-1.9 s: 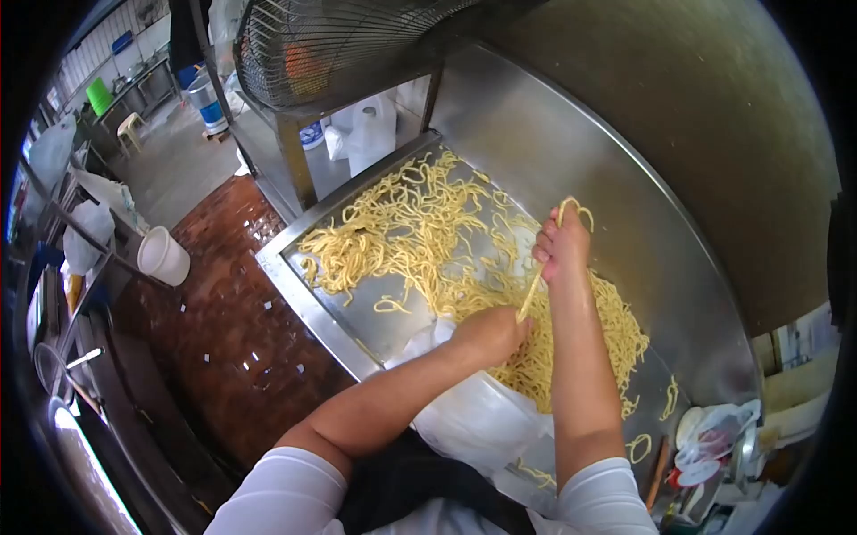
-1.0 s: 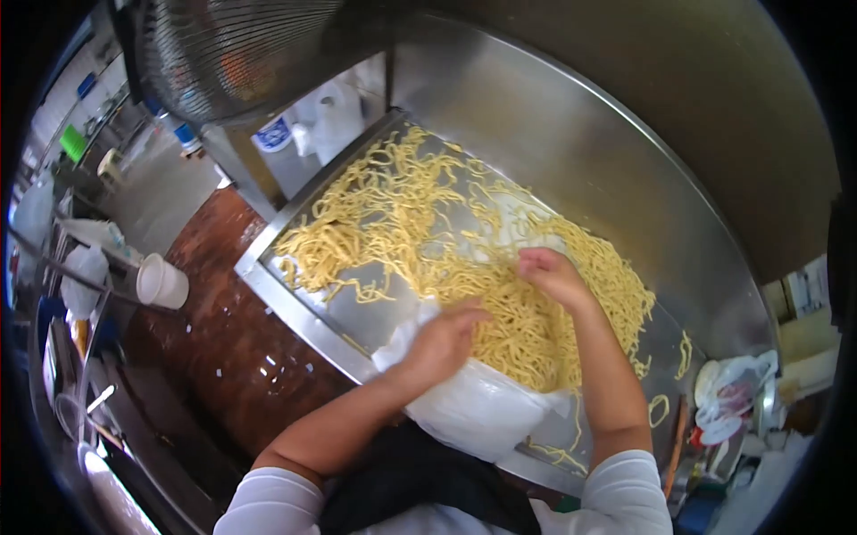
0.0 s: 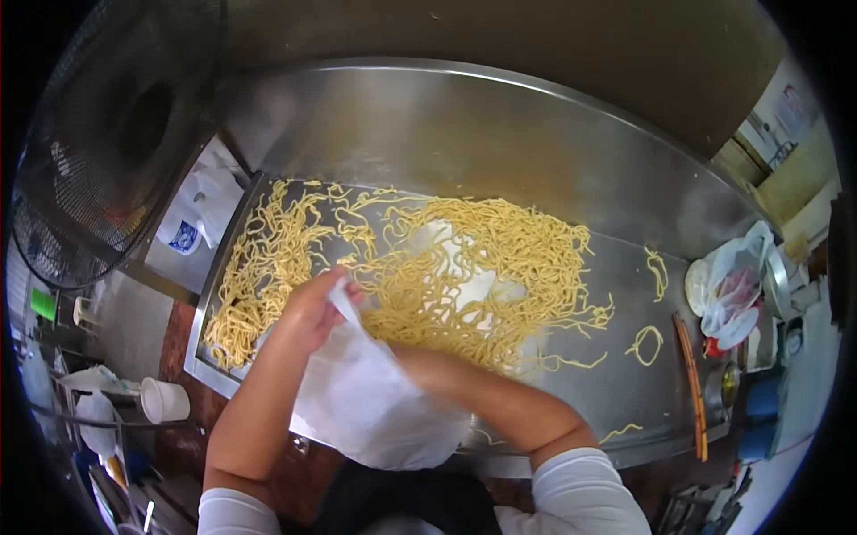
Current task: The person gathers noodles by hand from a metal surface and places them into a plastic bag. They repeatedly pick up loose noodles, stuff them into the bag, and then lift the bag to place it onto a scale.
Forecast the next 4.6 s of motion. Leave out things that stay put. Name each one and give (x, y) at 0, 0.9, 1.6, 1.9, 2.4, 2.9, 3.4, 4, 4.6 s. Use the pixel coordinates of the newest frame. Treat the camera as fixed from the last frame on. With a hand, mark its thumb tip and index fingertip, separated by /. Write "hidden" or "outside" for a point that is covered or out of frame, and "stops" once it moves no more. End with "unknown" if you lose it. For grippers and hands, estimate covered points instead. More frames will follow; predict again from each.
white plastic bag: (375, 401) (389, 402) (368, 417) (380, 419) (385, 418) (378, 417) (376, 417) (369, 417) (308, 425)
pile of yellow noodles: (428, 321) (402, 311) (346, 373) (364, 365) (353, 376) (326, 385) (203, 403) (281, 404) (319, 402)
left hand: (344, 275)/(354, 278) (353, 282)/(365, 288) (259, 399)/(277, 396) (293, 387)/(312, 396) (298, 402)/(310, 408) (299, 413)/(313, 417) (305, 414)/(318, 416) (290, 408)/(304, 411) (215, 402)/(253, 359)
right hand: (381, 374)/(359, 348) (424, 332)/(420, 312) (363, 328)/(378, 328) (432, 389)/(416, 346) (433, 344)/(433, 332) (460, 346)/(461, 338) (444, 303)/(444, 301) (383, 342)/(398, 332) (272, 413)/(265, 388)

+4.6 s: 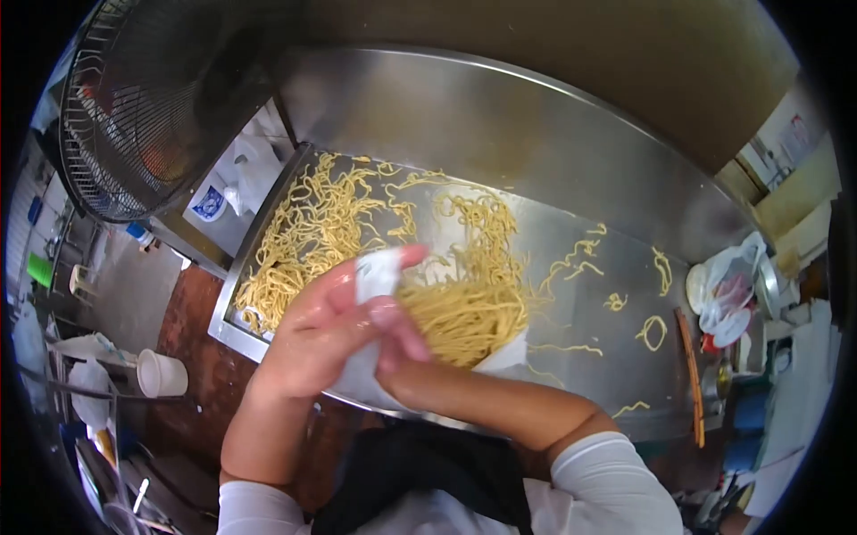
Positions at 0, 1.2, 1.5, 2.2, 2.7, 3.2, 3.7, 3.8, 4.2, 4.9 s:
white plastic bag: (422, 354) (350, 376) (343, 373) (348, 361) (364, 353) (378, 345) (378, 353) (375, 356) (361, 365) (361, 363)
pile of yellow noodles: (458, 318) (373, 324) (339, 367) (365, 326) (357, 351) (372, 343) (369, 349) (366, 351) (350, 360) (362, 356)
handful of yellow noodles: hidden hidden (468, 237) (468, 237) (468, 237) (468, 213) (483, 219) (476, 186) (305, 167) hidden
left hand: (392, 303)/(424, 266) (248, 360)/(309, 293) (217, 379)/(286, 331) (247, 320)/(300, 274) (228, 365)/(279, 332) (246, 373)/(285, 339) (247, 365)/(289, 321) (242, 357)/(286, 314) (247, 304)/(287, 279) (210, 342)/(282, 301)
right hand: (360, 357)/(349, 332) (305, 371)/(295, 363) (343, 304)/(342, 297) (326, 385)/(318, 368) (464, 282)/(456, 280) (454, 247)/(462, 225) (493, 213)/(489, 201) (491, 180)/(485, 166) (356, 127)/(349, 96) (473, 371)/(484, 343)

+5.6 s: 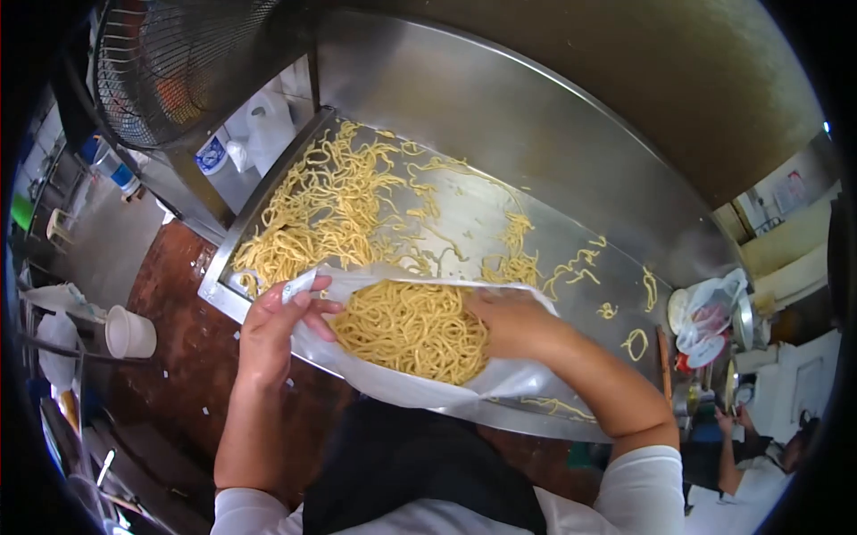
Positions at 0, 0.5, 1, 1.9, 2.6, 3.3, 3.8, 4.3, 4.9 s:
white plastic bag: (418, 341) (401, 337) (414, 332) (412, 326) (393, 354) (395, 300) (371, 297) (364, 304) (367, 310)
pile of yellow noodles: (412, 330) hidden hidden (425, 325) (371, 344) (382, 312) (368, 315) (360, 322) (354, 313)
handful of yellow noodles: hidden hidden hidden hidden hidden (358, 164) (323, 184) (341, 153) (372, 55)
left hand: (307, 292)/(321, 277) (481, 320)/(482, 304) (305, 301)/(317, 320) (397, 373)/(411, 354) (236, 263)/(313, 241) (267, 357)/(308, 318) (275, 367)/(311, 328) (278, 373)/(310, 335) (247, 310)/(292, 276)
right hand: (483, 342)/(473, 300) (439, 315)/(458, 309) (597, 399)/(601, 404) (544, 282)/(551, 306) (357, 287)/(359, 280) (448, 170)/(448, 167) (327, 205)/(327, 190) (331, 138)/(330, 132) (355, 27)/(347, 24)

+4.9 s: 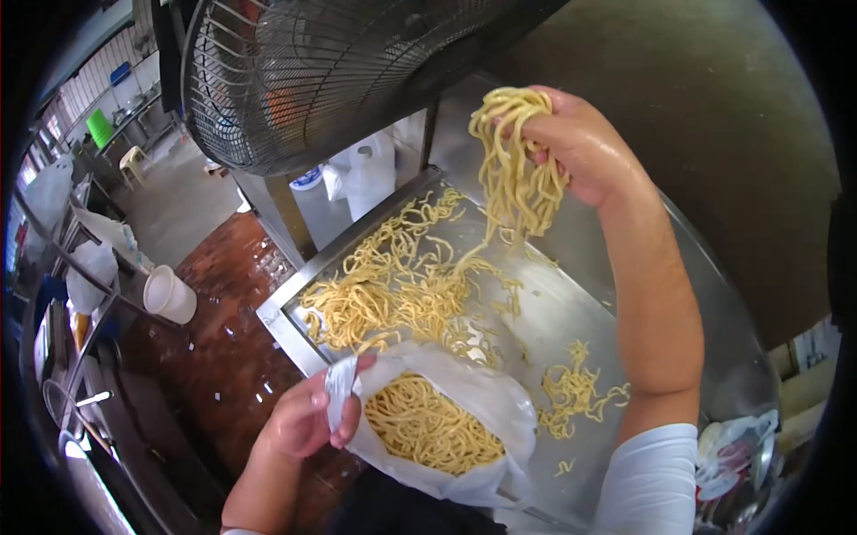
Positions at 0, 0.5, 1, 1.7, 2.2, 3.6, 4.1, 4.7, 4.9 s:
white plastic bag: (442, 425) (434, 462) (428, 442) (444, 476) (292, 480) (290, 444) (355, 473) (358, 430) (341, 421)
pile of yellow noodles: (428, 425) (430, 448) (428, 434) (443, 459) (236, 464) (251, 432) (320, 475) (349, 416) (333, 413)
handful of yellow noodles: (516, 158) (466, 340) hidden hidden hidden hidden hidden hidden hidden
small handful of yellow noodles: hidden hidden hidden hidden hidden (442, 295) (501, 250) (409, 258) (304, 304)
left hand: (322, 395)/(373, 364) (327, 326)/(389, 331) (265, 360)/(368, 374) (419, 432)/(423, 446) unknown
right hand: (511, 127)/(501, 118) (486, 323)/(460, 286) (509, 461)/(512, 437) (485, 425)/(498, 411) (441, 326)/(439, 308) (433, 320)/(432, 318) (512, 243)/(509, 235) (490, 250)/(480, 195) (341, 321)/(336, 288)

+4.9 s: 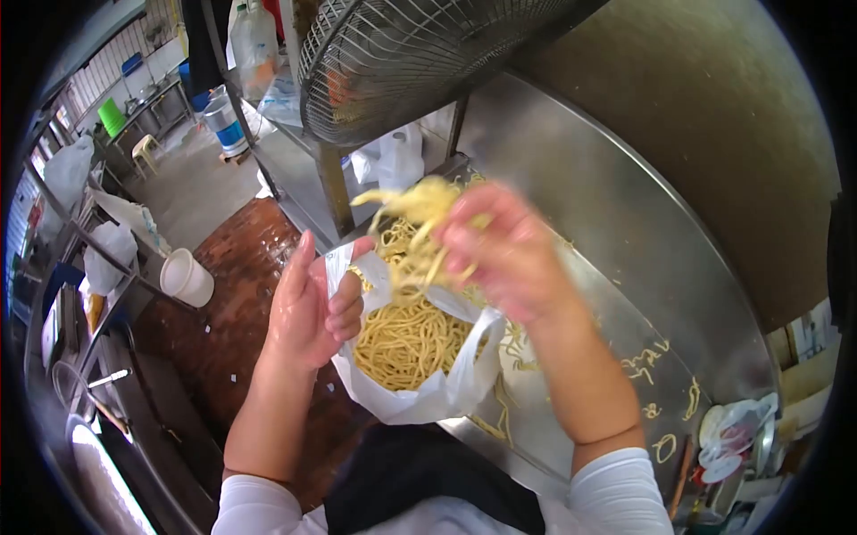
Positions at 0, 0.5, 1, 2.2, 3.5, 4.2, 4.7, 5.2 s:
white plastic bag: (415, 350) (438, 360) (430, 359) (412, 350) (425, 358) (419, 352) (422, 358) (414, 346)
pile of yellow noodles: (408, 344) (448, 339) (453, 322) (453, 333) (426, 327) (412, 336) (420, 346) (423, 350)
few yellow noodle strands: hidden (650, 361) (650, 361) (652, 353) (566, 250) hidden hidden hidden
left hand: (301, 235)/(372, 240) (384, 329)/(416, 295) (409, 340)/(403, 355) (413, 324)/(413, 349) (401, 295)/(406, 276) (298, 268)/(367, 271) (303, 295)/(360, 289) (466, 388)/(475, 363)
right hand: (454, 235)/(448, 213) (507, 398)/(525, 383) (529, 333)/(547, 307) (621, 363)/(631, 358) (566, 186)/(553, 189) (493, 338)/(493, 328) (497, 339)/(495, 341) (479, 344)/(472, 334)

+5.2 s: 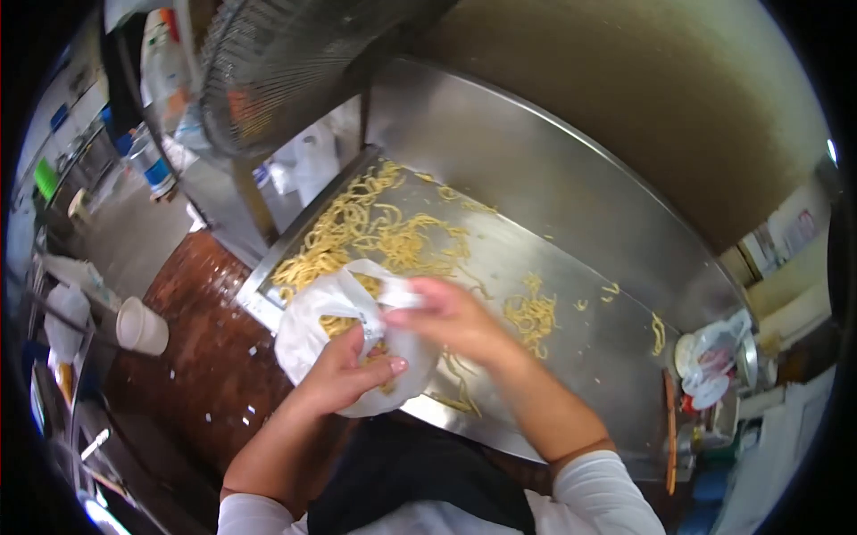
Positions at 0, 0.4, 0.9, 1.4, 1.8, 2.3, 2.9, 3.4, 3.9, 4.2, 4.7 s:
white plastic bag: (351, 334) (352, 317) (406, 361) (695, 367) (790, 346) (760, 347) stops
pile of yellow noodles: (345, 328) (386, 306) (447, 333) hidden hidden hidden hidden hidden hidden hidden hidden
looped noodle strand: (657, 333) (657, 333) (657, 333) (657, 333) (657, 333) (657, 333) (657, 333) (657, 333) (657, 333) (646, 305) (592, 299)
left hand: (395, 357)/(402, 333) (413, 385)/(413, 359) (340, 331)/(365, 316) (667, 365)/(667, 369) (723, 406)/(717, 405) (641, 412)/(633, 417) (642, 418)/(630, 422) (562, 456)/(554, 443) (507, 448)/(500, 444) (516, 441)/(505, 447) (538, 425)/(526, 433)
right hand: (395, 310)/(389, 304) (386, 342)/(388, 354) (619, 283)/(576, 331) (817, 315)/(796, 330) unknown

